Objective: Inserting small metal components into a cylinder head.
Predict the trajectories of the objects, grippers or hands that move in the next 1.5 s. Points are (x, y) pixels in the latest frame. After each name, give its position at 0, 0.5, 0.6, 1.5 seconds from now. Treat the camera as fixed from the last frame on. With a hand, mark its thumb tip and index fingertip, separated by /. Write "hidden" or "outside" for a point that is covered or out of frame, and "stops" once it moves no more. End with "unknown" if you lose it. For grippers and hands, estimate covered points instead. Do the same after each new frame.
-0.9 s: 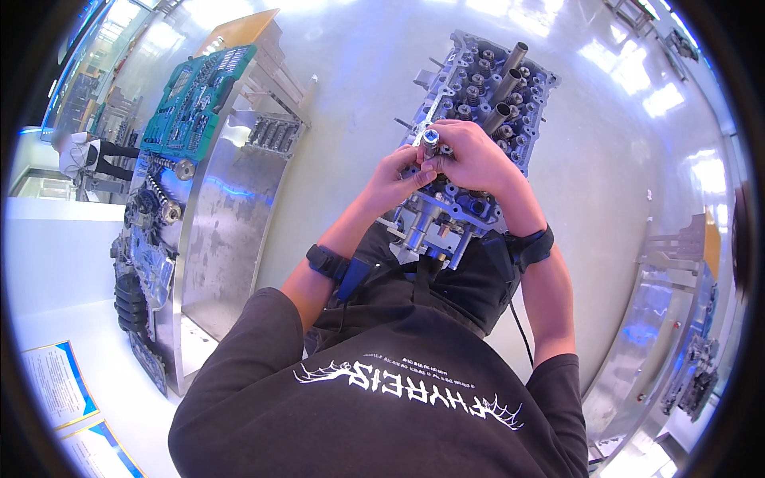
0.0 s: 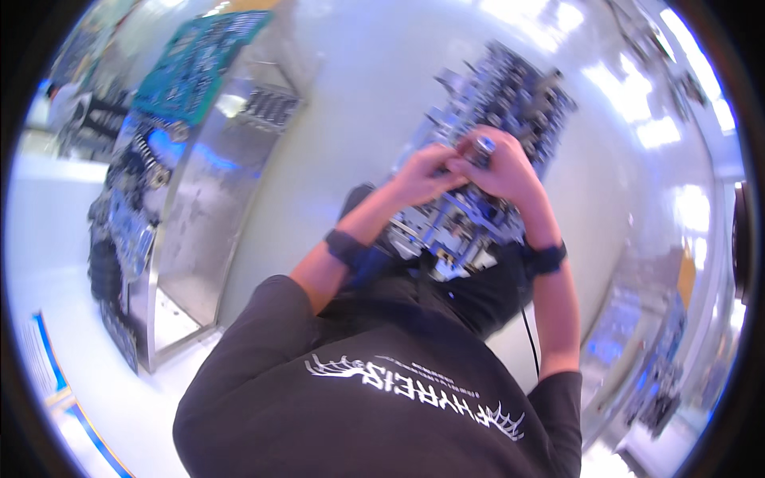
chrome cylindrical socket tool: (480, 152) (485, 165) (488, 167) (520, 219)
left hand: (465, 177)/(462, 167) (464, 179)/(471, 169) (462, 175)/(468, 167) (303, 83)/(307, 83)
right hand: (459, 161)/(467, 148) (461, 168)/(471, 161) (462, 170)/(475, 166) (490, 214)/(482, 209)

